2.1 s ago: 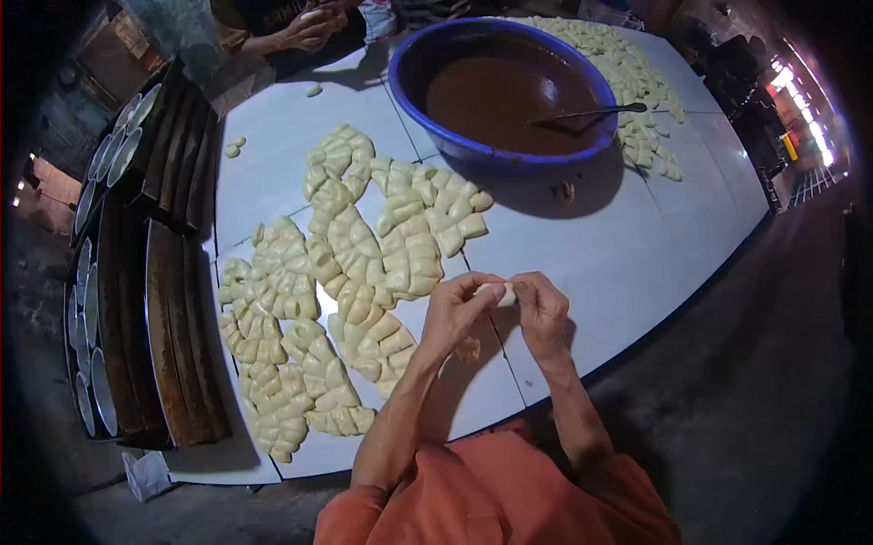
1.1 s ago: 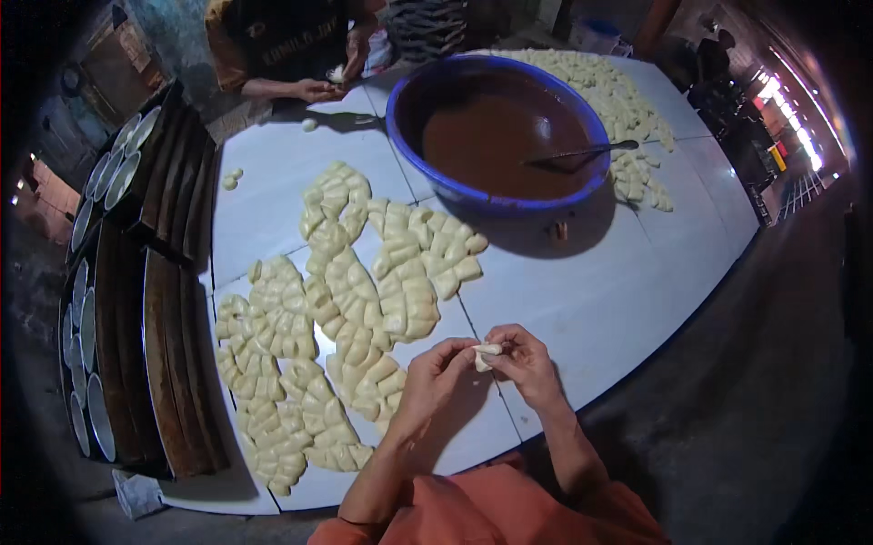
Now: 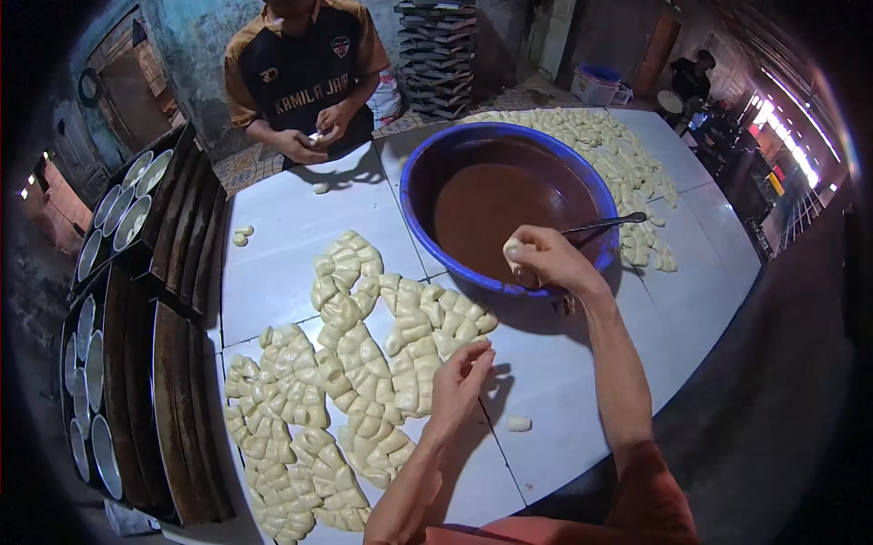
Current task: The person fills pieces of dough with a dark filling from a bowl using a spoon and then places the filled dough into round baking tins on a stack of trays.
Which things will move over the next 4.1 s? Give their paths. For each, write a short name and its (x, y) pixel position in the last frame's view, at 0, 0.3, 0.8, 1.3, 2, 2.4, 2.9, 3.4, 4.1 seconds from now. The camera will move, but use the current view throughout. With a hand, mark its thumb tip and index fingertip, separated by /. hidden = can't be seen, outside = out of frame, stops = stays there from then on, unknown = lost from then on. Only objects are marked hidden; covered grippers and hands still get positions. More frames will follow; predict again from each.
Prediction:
small dough piece: (516, 253) (532, 323) (506, 368) (516, 384) (520, 408) (525, 406) (527, 418) (529, 430) (529, 430)
small dough piece: hidden hidden hidden hidden hidden hidden hidden (431, 473) (472, 462)
left hand: (494, 355)/(494, 343) (508, 334)/(529, 331) (498, 372)/(497, 361) (504, 380)/(508, 375) (517, 393)/(522, 397) (519, 427)/(508, 400) (450, 455)/(437, 434) (414, 477)/(417, 454) (437, 482)/(428, 471)
right hand: (514, 259)/(515, 262) (542, 300)/(536, 298) (506, 385)/(510, 369) (510, 407)/(509, 386) (527, 408)/(532, 392) (529, 416)/(529, 400) (490, 448)/(498, 431) (443, 466)/(451, 464) (470, 452)/(468, 441)

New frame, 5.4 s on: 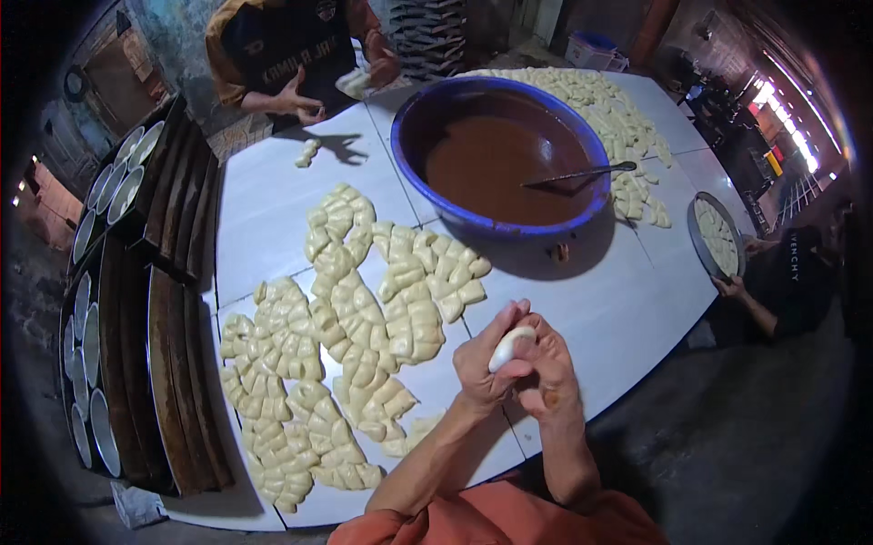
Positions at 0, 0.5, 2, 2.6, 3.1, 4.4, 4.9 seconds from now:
small dough piece: (511, 347) (508, 209) (447, 367) (470, 362) (492, 370) hidden hidden
left hand: (536, 368)/(513, 306) (470, 320)/(475, 307) (441, 346)/(447, 341) (457, 367)/(467, 355) (458, 363)/(469, 356) (431, 441)/(407, 415) (439, 446)/(418, 419)
right hand: (519, 341)/(514, 327) (507, 205)/(509, 204) (454, 375)/(451, 360) (469, 350)/(474, 353) (499, 375)/(494, 357) (446, 426)/(446, 401) (441, 422)/(441, 413)

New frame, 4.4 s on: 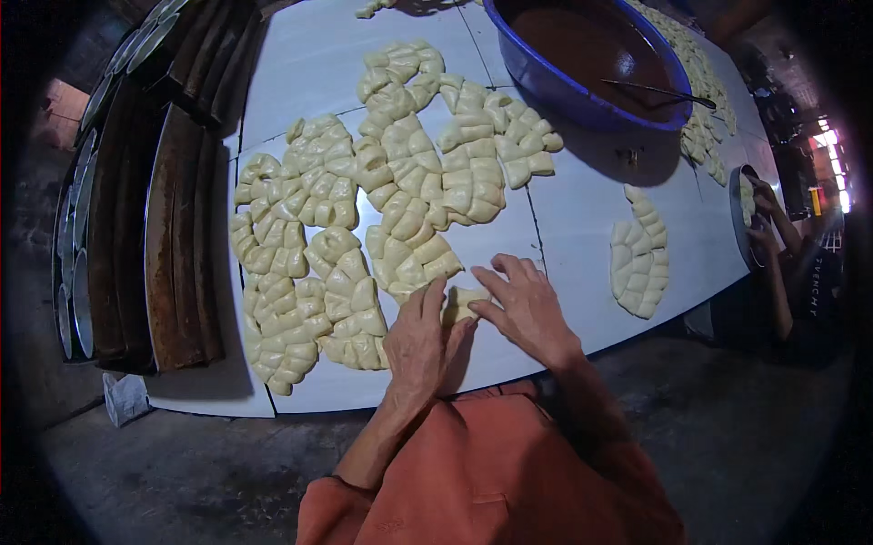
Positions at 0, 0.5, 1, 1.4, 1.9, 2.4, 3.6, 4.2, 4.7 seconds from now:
small dough piece: (464, 302) (480, 297) (490, 277) (446, 264) (464, 236) (603, 72) (524, 222) (522, 250) (530, 261)
left hand: (466, 322)/(445, 285) (473, 329)/(457, 292) (470, 310)/(463, 285) (438, 277)/(436, 261) (458, 253)/(437, 194) (517, 221)/(505, 191) (493, 218)/(500, 217) (521, 226)/(524, 221) (533, 254)/(537, 251)
right hand: (486, 306)/(491, 277) (482, 300)/(482, 291) (496, 280)/(476, 242) (450, 271)/(448, 246) (466, 248)/(466, 216) (603, 62)/(600, 67) (525, 240)/(538, 206) (526, 266)/(527, 236) (539, 260)/(545, 246)

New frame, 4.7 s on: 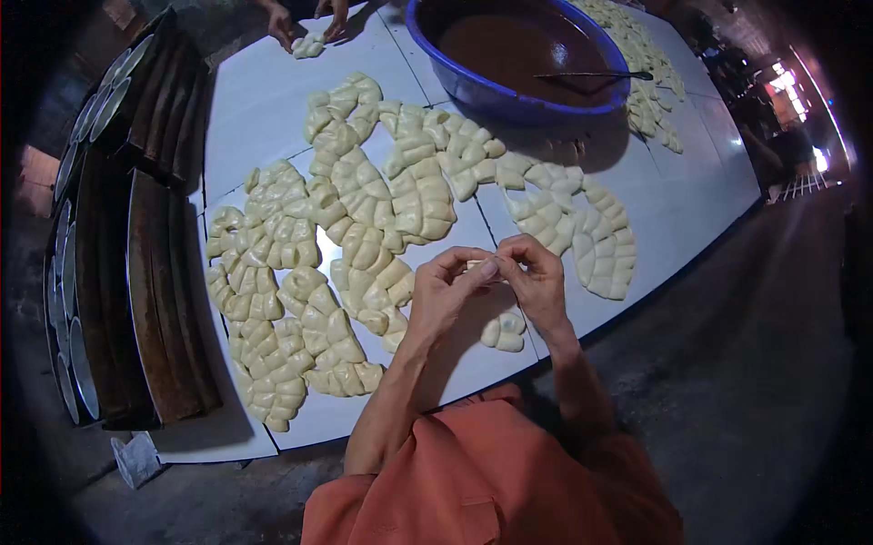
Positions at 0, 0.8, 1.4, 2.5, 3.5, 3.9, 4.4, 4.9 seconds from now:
small dough piece: hidden (427, 338) (498, 274) (500, 234) (540, 120) (504, 226) (494, 257) (515, 273)
left hand: (486, 261)/(491, 257) (408, 349)/(398, 317) (432, 341)/(411, 307) (527, 243)/(497, 188) (512, 181)/(518, 174) (474, 224)/(481, 223) (493, 228)/(495, 231) (516, 273)/(523, 262)
right hand: (494, 265)/(498, 251) (438, 338)/(438, 318) (502, 273)/(483, 262) (512, 222)/(504, 208) (540, 97)/(535, 101) (514, 234)/(518, 206) (499, 273)/(497, 252) (521, 261)/(537, 253)

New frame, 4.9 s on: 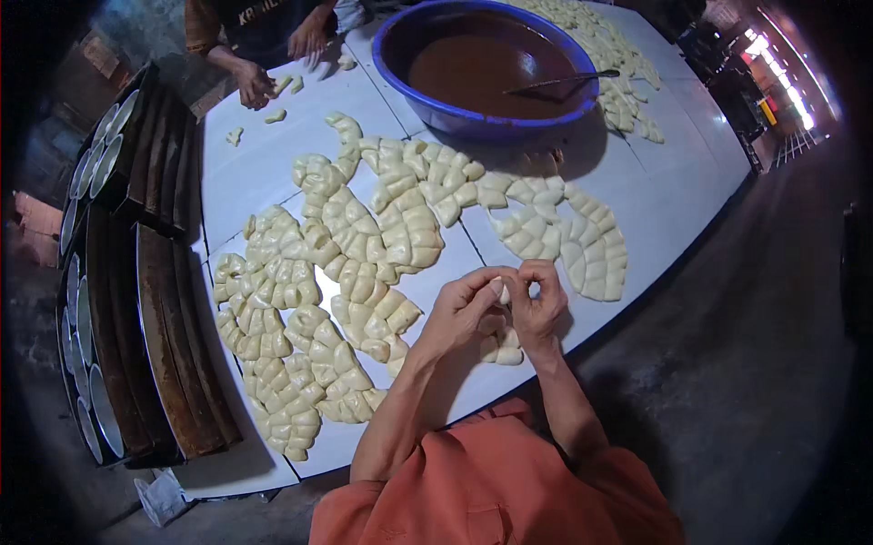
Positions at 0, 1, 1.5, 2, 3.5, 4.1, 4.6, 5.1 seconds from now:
small dough piece: hidden (427, 366) (417, 360) (430, 359) (472, 276) (483, 112) (486, 132) (479, 240)
left hand: (503, 290)/(510, 278) (390, 342)/(387, 319) (391, 379)/(396, 349) (416, 373)/(412, 355) (497, 282)/(474, 234) (450, 242)/(445, 226) (476, 196)/(485, 189) (451, 240)/(462, 239)
right hand: (506, 278)/(521, 268) (456, 361)/(463, 347) (428, 362)/(428, 344) (425, 367)/(425, 352) (483, 262)/(480, 254) (482, 109)/(482, 107) (486, 105)/(483, 112) (483, 256)/(487, 220)

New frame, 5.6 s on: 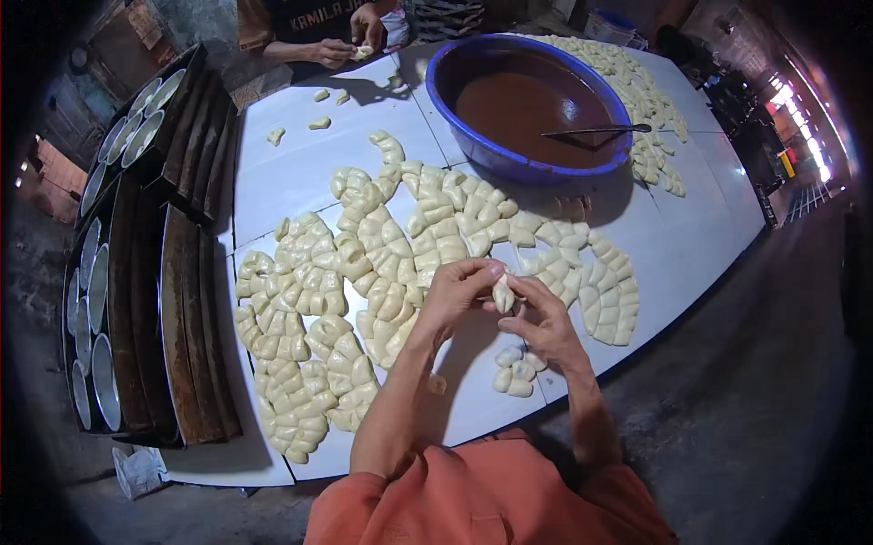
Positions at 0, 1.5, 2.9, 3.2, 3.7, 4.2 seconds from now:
cluster of filled dough pieces: (518, 371) (522, 372) (132, 368) (111, 374) stops
left hand: (500, 270)/(504, 270) (501, 396)/(499, 340) (139, 393)/(124, 357) (129, 390)/(108, 357) (305, 419)/(288, 393) (427, 372)/(430, 364)
right hand: (507, 314)/(506, 282) (544, 383)/(560, 357) (134, 353)/(136, 342) (108, 352)/(98, 338) (435, 381)/(450, 352) (446, 368)/(445, 364)

